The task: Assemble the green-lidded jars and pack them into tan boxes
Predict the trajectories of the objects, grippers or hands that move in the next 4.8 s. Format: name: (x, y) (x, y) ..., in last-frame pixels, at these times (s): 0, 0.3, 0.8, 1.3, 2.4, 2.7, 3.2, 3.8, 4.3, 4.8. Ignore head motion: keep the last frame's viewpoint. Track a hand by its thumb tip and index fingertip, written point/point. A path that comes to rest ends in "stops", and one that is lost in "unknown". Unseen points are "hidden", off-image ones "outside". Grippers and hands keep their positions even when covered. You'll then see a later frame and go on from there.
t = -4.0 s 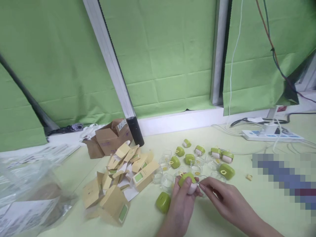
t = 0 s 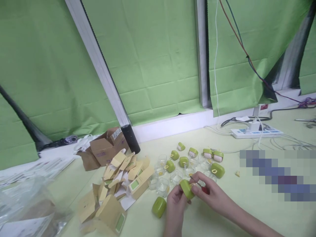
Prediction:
small red-handled screwdriver: (202, 188) (198, 185) (204, 184) (234, 166) (203, 187) (202, 188) (204, 187) (204, 188) (200, 190) (206, 183)
green plastic cover: (187, 189) (183, 186) (196, 193) (233, 174) stops
green plastic cover: (217, 170) (217, 170) (217, 170) (217, 170) (186, 180) (186, 181) (187, 181) (188, 181) (188, 182) (189, 186)
yellow loop strap: (194, 186) (188, 180) (192, 194) (196, 206) stops
left hand: (190, 187)/(191, 185) (186, 186)/(188, 182) (196, 197)/(191, 198) (189, 205)/(193, 196) (188, 179)/(188, 172) (192, 186)/(187, 173) (194, 187)/(189, 170) (197, 189)/(190, 169) (197, 193)/(191, 169) (199, 195)/(182, 172)
right hand: (190, 185)/(193, 189) (189, 182)/(187, 189) (195, 196)/(193, 186) (226, 172)/(224, 166) (199, 187)/(199, 192) (200, 188)/(200, 195) (202, 190)/(197, 190) (201, 190)/(199, 192) (201, 194)/(200, 194) (196, 186)/(193, 176)

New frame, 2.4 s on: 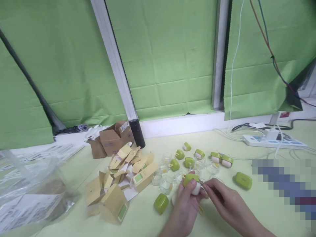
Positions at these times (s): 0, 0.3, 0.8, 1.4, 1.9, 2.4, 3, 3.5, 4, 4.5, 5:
small red-handled screwdriver: (209, 190) (208, 191) (210, 191) (210, 191) (207, 192) (213, 186) (217, 182) (218, 190) (238, 177) (229, 155) (204, 188)
green plastic cover: (191, 180) (190, 182) (191, 182) (192, 182) (193, 183) (194, 187) (203, 182) (205, 187) (233, 184) stops
green plastic cover: (215, 156) (215, 156) (215, 156) (215, 156) (215, 156) (215, 156) (215, 156) (215, 156) (215, 156) (217, 155) (185, 179)
pale pink rounded jar body: (196, 188) (195, 191) hidden hidden hidden hidden (192, 191) (193, 194) (182, 188) hidden hidden
pale pink rounded jar body: (215, 159) (215, 159) (215, 159) (215, 159) (215, 159) (215, 159) (215, 159) (215, 159) (215, 159) (215, 158) (191, 187)
left hand: (194, 180)/(194, 173) (198, 188)/(193, 173) (200, 189)/(196, 171) (203, 191)/(197, 170) (202, 195)/(197, 170) (204, 198)/(187, 172) (202, 184)/(202, 182) (206, 190)/(203, 188) (181, 205)/(188, 201) (198, 183)/(193, 172) (188, 176)/(189, 177)
right hand: (205, 189)/(205, 195) (206, 191)/(205, 197) (208, 193)/(203, 192) (207, 193)/(204, 195) (207, 197)/(206, 197) (202, 188)/(199, 177) (207, 177)/(208, 183) (202, 194)/(198, 178) (229, 176)/(225, 168) (215, 155)/(216, 153) (201, 187)/(204, 198)

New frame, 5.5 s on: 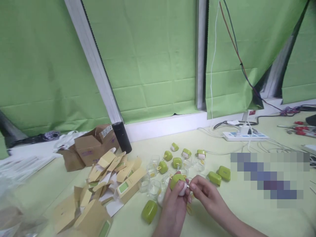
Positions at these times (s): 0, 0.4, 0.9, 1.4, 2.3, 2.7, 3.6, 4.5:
small red-handled screwdriver: (193, 189) (191, 191) (200, 183) (199, 178) (202, 184) (203, 186) hidden (183, 187)
green plastic cover: (177, 182) (178, 182) (190, 188) (187, 186) (188, 192) (187, 192) (210, 165) (210, 165)
green plastic cover: (201, 153) (201, 153) (201, 153) (201, 153) (201, 153) (201, 153) (201, 154) (163, 184)
pale pink rounded jar body: (182, 190) (184, 190) (187, 200) (176, 192) (176, 194) (177, 196) hidden (138, 205)
pale pink rounded jar body: (201, 157) (201, 157) (201, 157) (201, 157) (201, 157) (201, 157) (201, 158) (169, 192)
left hand: (182, 181)/(180, 176) (184, 189)/(178, 173) (198, 209)/(182, 175) (190, 186)/(189, 185) (192, 189)/(187, 193) (189, 189)/(188, 191) (145, 195)/(146, 194) (171, 179)/(173, 185)
right hand: (190, 184)/(191, 195) (188, 186)/(192, 199) (188, 186)/(187, 186) (189, 176)/(189, 181) (190, 185)/(199, 192) (191, 187)/(200, 196) (201, 152)/(203, 151) (183, 190)/(184, 198)

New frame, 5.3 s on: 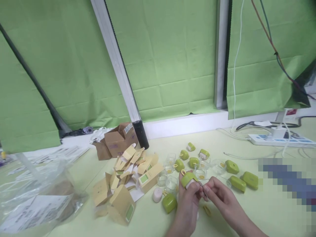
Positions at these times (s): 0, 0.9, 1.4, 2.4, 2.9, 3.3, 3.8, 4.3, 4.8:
small red-handled screwdriver: (207, 190) (216, 182) (220, 178) (218, 182) (220, 186) (218, 177) (208, 147) (204, 160) (203, 187)
green plastic cover: (189, 180) (206, 188) (206, 177) (201, 185) (201, 188) (204, 172) (215, 158) stops
green plastic cover: (204, 154) (204, 154) (204, 154) (204, 154) (204, 154) (204, 154) (203, 152) (195, 165) (187, 182)
pale pink rounded jar body: (192, 185) (194, 190) (195, 192) (191, 191) (192, 194) (186, 189) (169, 198) (153, 206) (153, 206)
pale pink rounded jar body: (202, 157) (202, 157) (202, 157) (202, 157) (202, 157) (202, 157) (201, 155) (197, 173) (193, 189)
left hand: (198, 185)/(192, 176) (216, 209)/(192, 166) (208, 187)/(205, 184) (202, 186)/(204, 188) (202, 189)/(201, 189) (189, 187)/(189, 188) (154, 198)/(156, 191) (194, 175)/(184, 163) (192, 179)/(189, 175)
right hand: (205, 186)/(207, 197) (202, 195)/(200, 184) (209, 165)/(209, 174) (203, 175)/(201, 182) (202, 180)/(201, 187) (202, 173)/(201, 161) (206, 149)/(205, 147) (194, 161)/(193, 158) (201, 189)/(206, 202)

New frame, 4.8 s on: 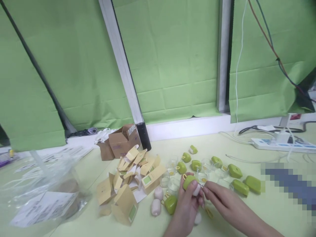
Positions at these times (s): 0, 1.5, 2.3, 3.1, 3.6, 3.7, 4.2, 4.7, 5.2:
small red-handled screwdriver: (205, 188) (218, 193) (226, 189) (210, 146) (197, 155) (199, 152) (206, 186) (208, 194) (214, 195)
green plastic cover: (190, 183) (211, 201) (203, 186) (207, 149) (204, 152) (203, 153) (198, 157) stops
green plastic cover: (196, 165) (196, 165) (196, 165) (196, 165) (196, 159) (195, 157) (187, 179) (195, 184) (200, 187)
pale pink rounded jar body: (196, 190) (209, 212) (192, 192) (163, 199) (149, 203) (146, 203) stops
left hand: (195, 180)/(192, 176) (219, 230)/(205, 183) (203, 189)/(204, 189) (154, 187)/(155, 191) (158, 190)/(156, 184) (172, 187)/(170, 178) (194, 182)/(186, 176) (201, 186)/(194, 175) (211, 200)/(200, 179)
right hand: (204, 190)/(209, 203) (207, 200)/(207, 198) (210, 183)/(212, 191) (205, 147)/(206, 145) (192, 156)/(192, 154) (191, 154)/(192, 154) (204, 185)/(210, 196) (204, 188)/(210, 206) (210, 190)/(219, 211)

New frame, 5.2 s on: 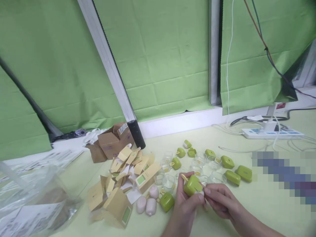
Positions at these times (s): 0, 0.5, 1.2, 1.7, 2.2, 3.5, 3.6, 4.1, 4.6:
small red-handled screwdriver: (207, 191) (214, 183) (207, 182) (209, 179) (216, 180) (186, 146) (190, 149) (203, 184) (206, 190)
green plastic cover: (193, 186) (201, 178) (194, 181) (196, 183) (200, 188) (200, 146) stops
green-lidded jar with strap: (181, 152) (181, 152) (181, 152) (181, 152) (181, 152) (180, 148) (180, 153) (184, 180) (192, 188)
white rounded jar body: (199, 195) (197, 190) (188, 191) (187, 192) (188, 194) (159, 210) stops
left hand: (204, 197)/(193, 176) (211, 206)/(191, 174) (200, 182)/(200, 186) (199, 183)/(198, 186) (201, 188)/(201, 190) (174, 191)/(166, 179) (177, 180)/(171, 170) (188, 179)/(184, 168) (199, 191)/(191, 178)
right hand: (203, 187)/(212, 206) (199, 182)/(194, 172) (199, 181)/(194, 171) (201, 174)/(197, 170) (200, 179)/(200, 184) (179, 150)/(179, 147) (183, 152)/(181, 152) (197, 184)/(205, 196) (202, 189)/(206, 205)

